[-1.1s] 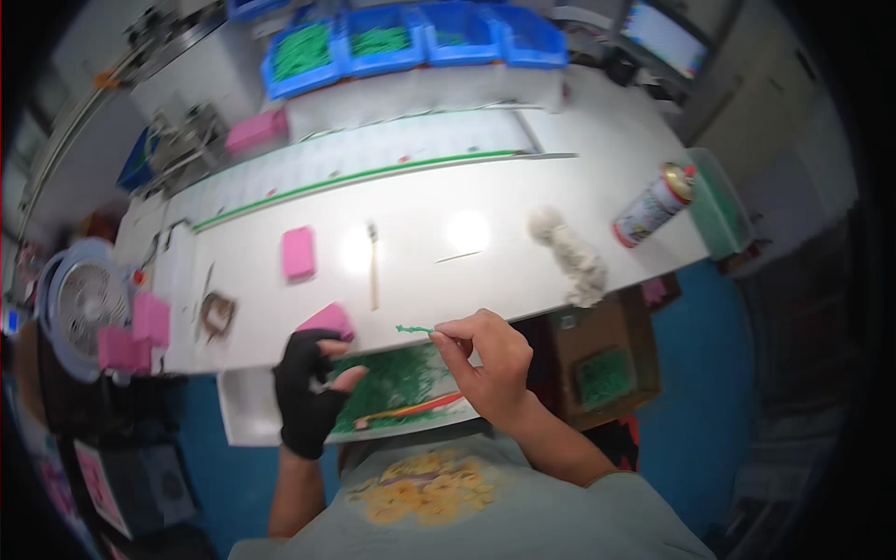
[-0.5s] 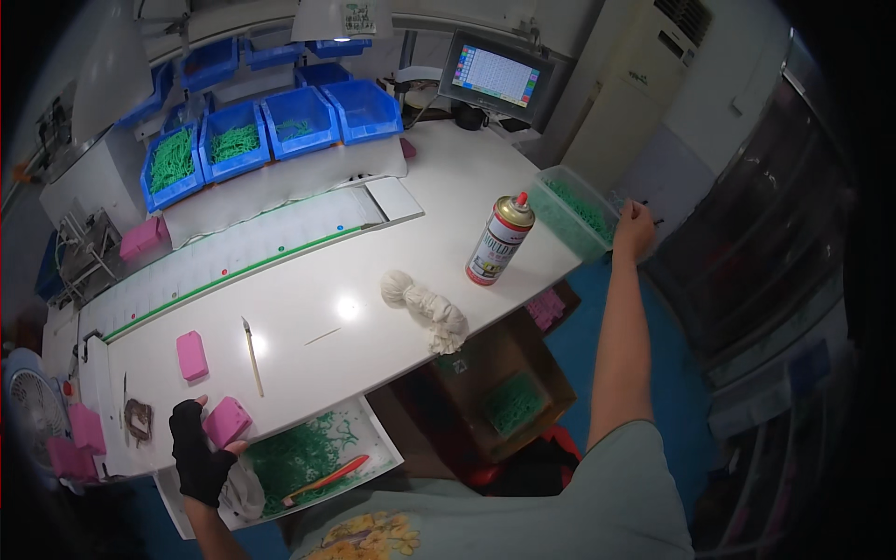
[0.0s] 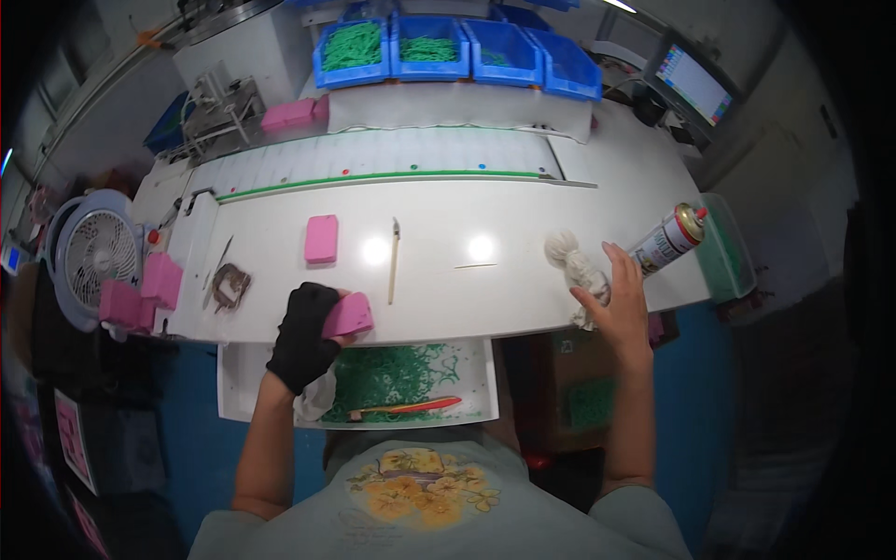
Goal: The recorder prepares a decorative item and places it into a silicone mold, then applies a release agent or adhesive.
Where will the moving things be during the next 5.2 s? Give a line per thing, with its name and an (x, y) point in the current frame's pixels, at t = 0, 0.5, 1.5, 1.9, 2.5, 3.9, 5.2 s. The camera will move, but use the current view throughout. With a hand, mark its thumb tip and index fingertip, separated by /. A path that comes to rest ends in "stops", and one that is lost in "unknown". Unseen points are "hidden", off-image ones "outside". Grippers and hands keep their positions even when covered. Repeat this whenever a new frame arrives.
pink silicone mold: (349, 315) (334, 305) (382, 331) (372, 342) stops
knotted white cloth pouch: (581, 274) (360, 317) (541, 291) stops
left hand: (347, 338)/(341, 294) (359, 337)/(336, 297) (390, 349)/(382, 308) (384, 340)/(369, 316) (385, 340)/(368, 312) (378, 335)/(363, 310) (381, 336)/(363, 319)
right hand: (602, 274)/(616, 247) (405, 333)/(381, 309) (407, 324)/(407, 328) (398, 327)/(397, 332) (396, 324)/(401, 329) (392, 335)/(395, 311) (398, 324)/(394, 332)

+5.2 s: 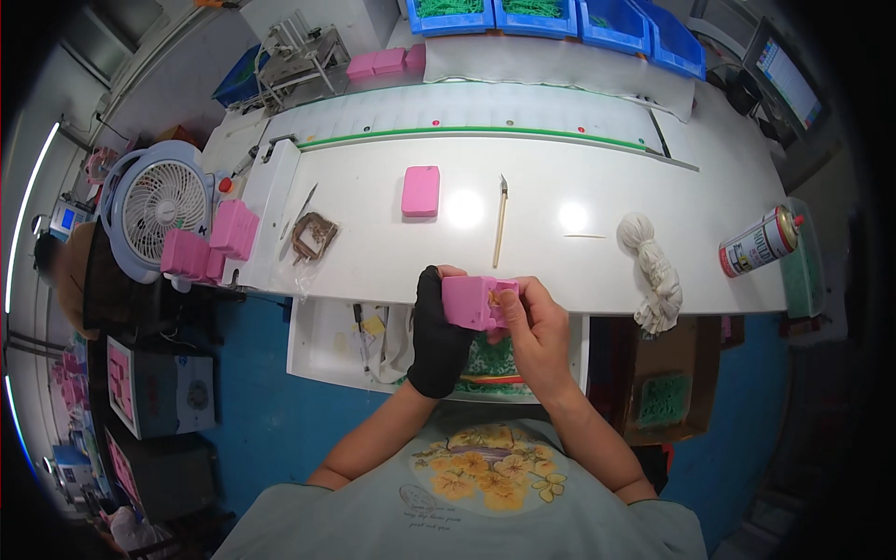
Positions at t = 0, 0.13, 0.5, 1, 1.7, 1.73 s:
left hand: (480, 300)/(463, 279) (478, 302)/(464, 283) (481, 301)/(462, 281) (501, 320)/(477, 279) (479, 295)/(486, 293) (480, 293)/(486, 290)
right hand: (504, 289)/(497, 297) (508, 287)/(496, 298) (510, 287)/(495, 296) (521, 291)/(508, 283) (482, 320)/(494, 299) (483, 318)/(495, 299)

